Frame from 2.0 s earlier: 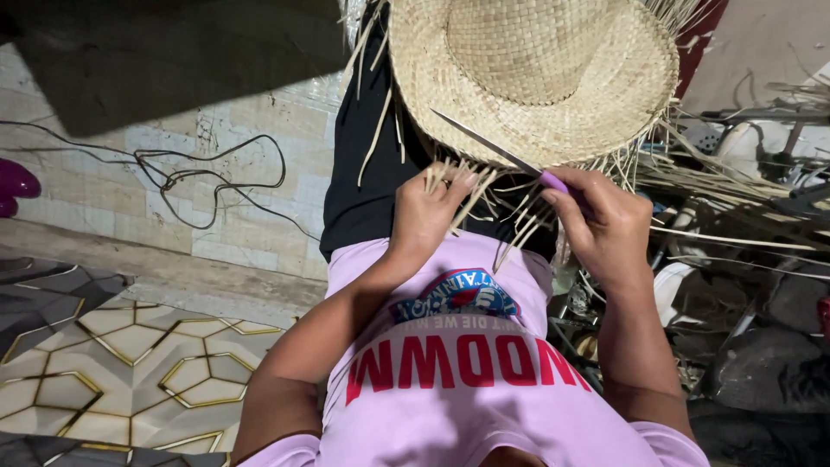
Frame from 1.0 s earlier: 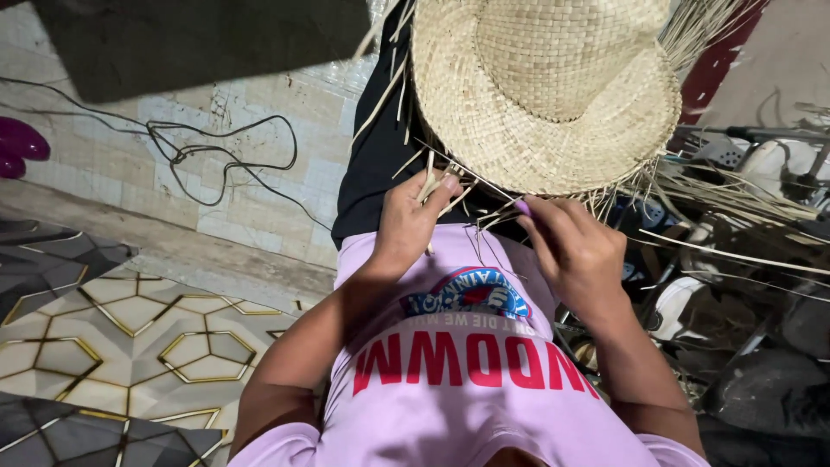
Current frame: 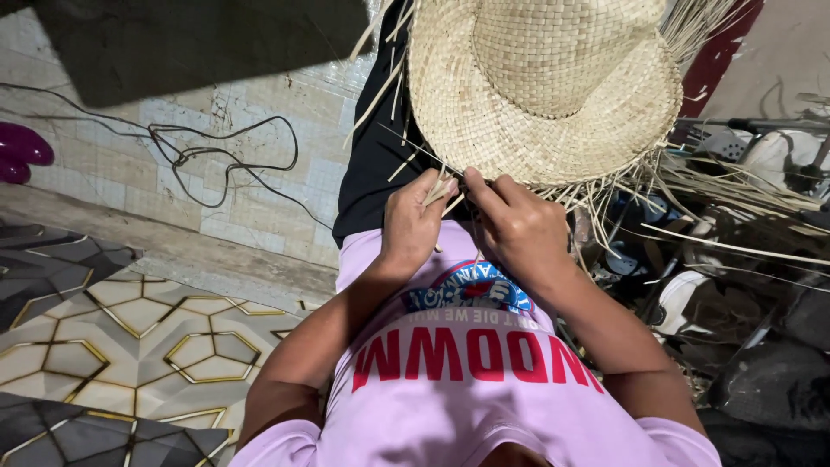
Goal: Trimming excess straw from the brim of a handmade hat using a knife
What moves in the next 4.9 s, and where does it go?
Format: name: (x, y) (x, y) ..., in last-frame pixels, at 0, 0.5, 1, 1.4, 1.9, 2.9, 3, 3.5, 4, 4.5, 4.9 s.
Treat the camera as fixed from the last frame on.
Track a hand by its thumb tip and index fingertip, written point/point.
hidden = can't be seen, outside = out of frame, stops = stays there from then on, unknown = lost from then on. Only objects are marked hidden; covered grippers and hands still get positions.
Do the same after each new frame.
woven straw hat: (542, 80) (543, 80) (546, 76) (548, 79) (553, 82) (556, 71) (563, 66) (555, 66) (554, 61) stops
purple-handled knife: (447, 166) (451, 168) (487, 177) (457, 170) (453, 166) (441, 169) (509, 159) (568, 136) (520, 146) (514, 144) (502, 137)
bunch of straw trimmings: (438, 191) (441, 191) (440, 189) (454, 197) (450, 196) (464, 195) (440, 162) (459, 154) (392, 112) (436, 126) (441, 130)
left hand: (454, 187)/(459, 190) (453, 193)/(461, 192) (450, 190)/(456, 193) (460, 199)/(466, 199) (464, 195)/(467, 196) (460, 210)/(484, 191) (431, 178)/(448, 171) (473, 151)/(480, 151) (416, 104)/(414, 119) (457, 133)/(451, 143) (461, 141)/(453, 149)
right hand: (480, 195)/(465, 174) (488, 210)/(471, 176) (526, 207)/(514, 190) (493, 208)/(479, 179) (499, 200)/(476, 174) (494, 216)/(483, 199) (543, 193)/(536, 179) (566, 176)/(588, 167) (536, 183)/(549, 182) (528, 183)/(542, 180) (522, 177)/(534, 173)

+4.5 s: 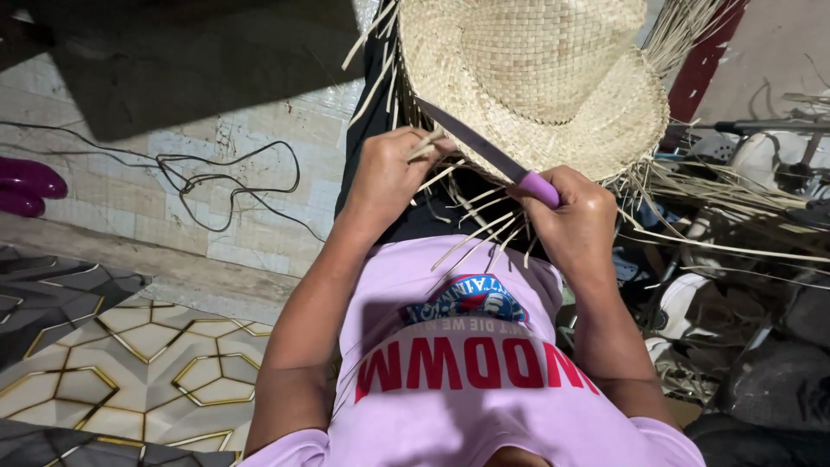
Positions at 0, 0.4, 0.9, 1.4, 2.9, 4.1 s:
woven straw hat: (532, 80) (531, 80) (534, 84) (537, 87) (538, 93) (540, 98)
purple-handled knife: (499, 160) (489, 153) (486, 159) (473, 182) (464, 192) (444, 181)
bunch of straw trimmings: (424, 145) (428, 149) (432, 175) (418, 193) (433, 202) (449, 214)
left hand: (444, 151)/(439, 160) (449, 159)/(441, 167) (465, 184)/(456, 193) (447, 190)/(454, 198) (450, 196)/(450, 213) (460, 206)/(460, 219)
right hand: (515, 197)/(528, 193) (509, 191)/(521, 187) (495, 201)/(511, 183) (511, 217)/(498, 197) (507, 238)/(479, 204) (488, 225)/(464, 198)

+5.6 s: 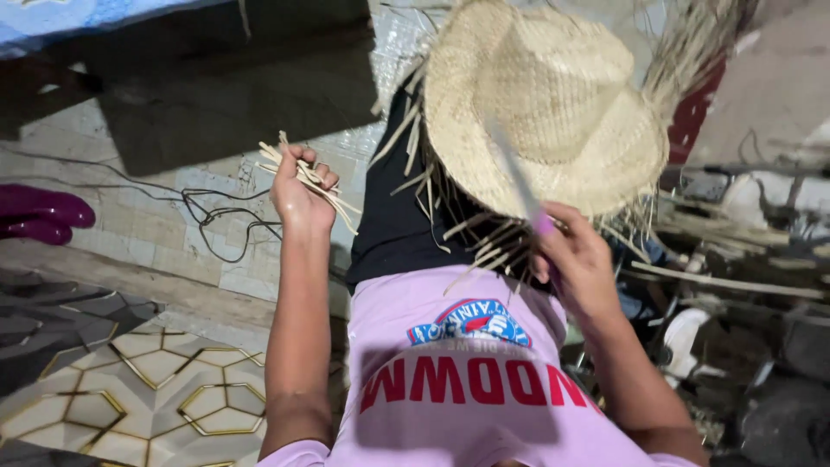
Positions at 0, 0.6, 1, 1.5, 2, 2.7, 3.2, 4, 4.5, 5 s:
woven straw hat: (542, 109) (538, 115) (534, 114) (536, 112) (564, 104) (549, 125) (558, 123) (562, 126) (563, 126) (550, 105)
purple-handled knife: (524, 189) (554, 182) (642, 174) (639, 190) (636, 205) (526, 236) (501, 204) (471, 211) (470, 212) (576, 190)
bunch of straw trimmings: (306, 175) (270, 48) (249, 9) outside hidden hidden hidden hidden hidden hidden
left hand: (278, 145)/(294, 152) (235, 14)/(254, 10) unknown
right hand: (545, 231)/(542, 203) (549, 216)/(536, 206) (584, 205)/(607, 174) (618, 222)/(590, 203) (638, 233)/(620, 210) (546, 250)/(529, 235) (490, 244)/(503, 219) (476, 242)/(480, 214) (476, 246)/(478, 216) (555, 230)/(581, 185)

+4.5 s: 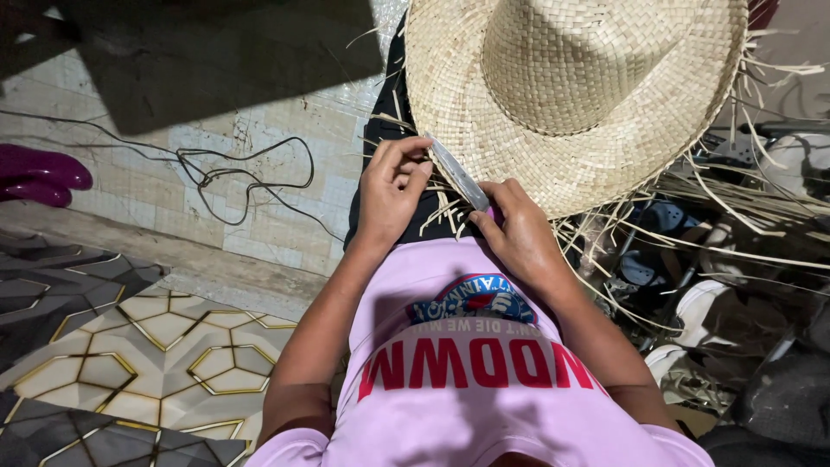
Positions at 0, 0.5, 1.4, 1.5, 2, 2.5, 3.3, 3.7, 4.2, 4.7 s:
woven straw hat: (571, 84) (554, 60) (549, 62) (547, 62) (546, 77) (543, 84) (562, 83) (557, 73) (560, 70) (552, 83)
purple-handled knife: (467, 184) (582, 159) (584, 156) (583, 155) (489, 172) (466, 178) (458, 166) (503, 146) (520, 172) (489, 183)
bunch of straw trimmings: hidden hidden hidden hidden hidden hidden hidden (421, 162) (463, 176) (450, 186)
left hand: (428, 166)/(429, 143) (452, 114)/(451, 105) (470, 139)/(464, 146) (466, 144)/(466, 150) (440, 160)/(446, 166) (434, 170)/(437, 175) (451, 177)/(452, 183) (415, 149)/(426, 154) (481, 183)/(471, 184) (461, 192)/(459, 203)
right hand: (474, 221)/(476, 189) (558, 203)/(588, 152) (571, 198)/(593, 157) (569, 198)/(591, 158) (512, 221)/(510, 187) (500, 224)/(479, 199) (499, 217)/(470, 178) (529, 197)/(521, 162) (552, 216)/(546, 189) (533, 219)/(514, 201)

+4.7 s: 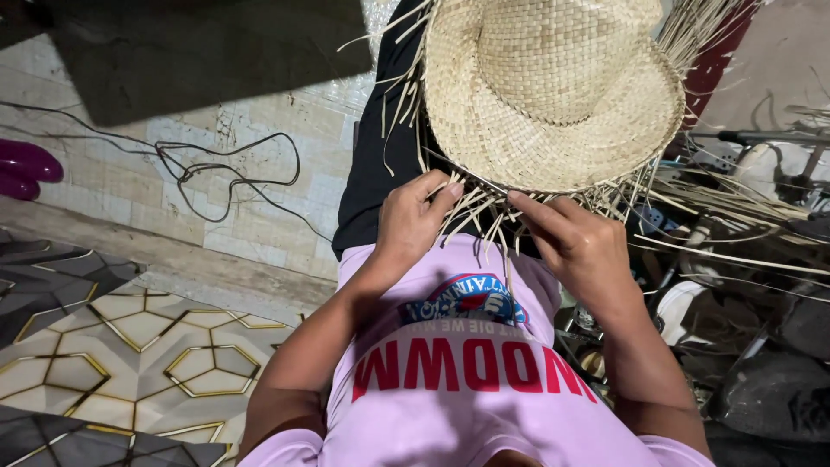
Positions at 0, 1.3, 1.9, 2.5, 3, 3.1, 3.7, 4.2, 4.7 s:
purple-handled knife: (488, 183) (572, 147) (494, 166) (481, 183) (476, 188) (472, 190) (479, 185) (454, 177) (457, 174)
bunch of straw trimmings: (447, 185) (463, 173) (445, 179) (435, 197) (440, 201) (439, 202) (442, 204) (453, 208) (453, 206)
left hand: (459, 191)/(455, 202) (475, 179)/(474, 173) (457, 185)/(444, 188) (450, 190)/(445, 209) (453, 192)/(451, 211) (455, 192)/(449, 210) (457, 196)/(456, 212) (468, 204)/(467, 215) (467, 200)/(465, 215)
right hand: (531, 220)/(513, 202) (564, 188)/(586, 159) (508, 200)/(515, 182) (516, 220)/(504, 202) (514, 223)/(496, 206) (511, 225)/(492, 207) (519, 219)/(500, 198) (501, 213)/(478, 190) (503, 214)/(482, 191)

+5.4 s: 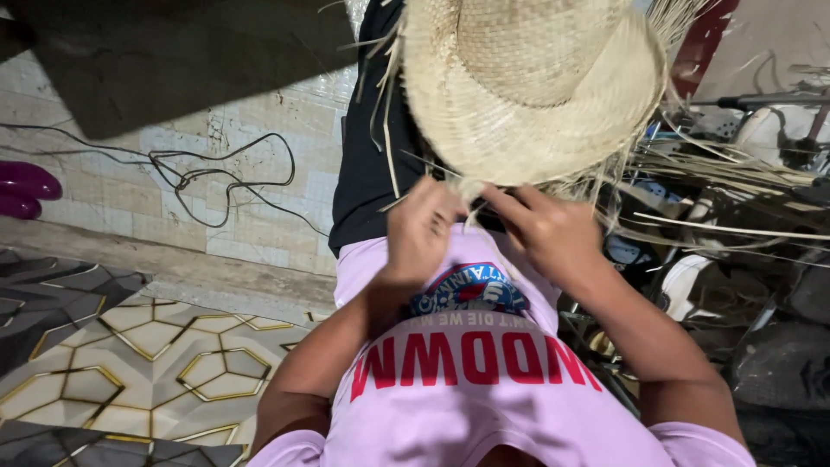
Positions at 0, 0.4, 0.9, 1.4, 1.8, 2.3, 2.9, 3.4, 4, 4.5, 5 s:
woven straw hat: (532, 78) (543, 49) (528, 60) (528, 70) (532, 36) (538, 56) (520, 51) stops
purple-handled knife: (460, 175) (536, 149) (551, 165) (573, 186) (553, 134) (425, 164) (755, 94) (605, 105) (447, 151) (453, 156) (443, 154)
bunch of straw trimmings: (454, 195) (333, 145) (253, 47) hidden hidden hidden hidden hidden hidden hidden hidden
left hand: (469, 201)/(466, 220) (314, 122)/(337, 138) (209, 20)/(221, 27) unknown
right hand: (503, 213)/(490, 200) (545, 191)/(557, 160) (552, 190)/(552, 170) (567, 201)/(567, 179) (556, 152)/(560, 147) (472, 175)/(460, 156) (671, 124)/(675, 104) (574, 143)/(588, 118) (481, 194)/(469, 165) (486, 195)/(470, 174) (478, 188)/(457, 168)

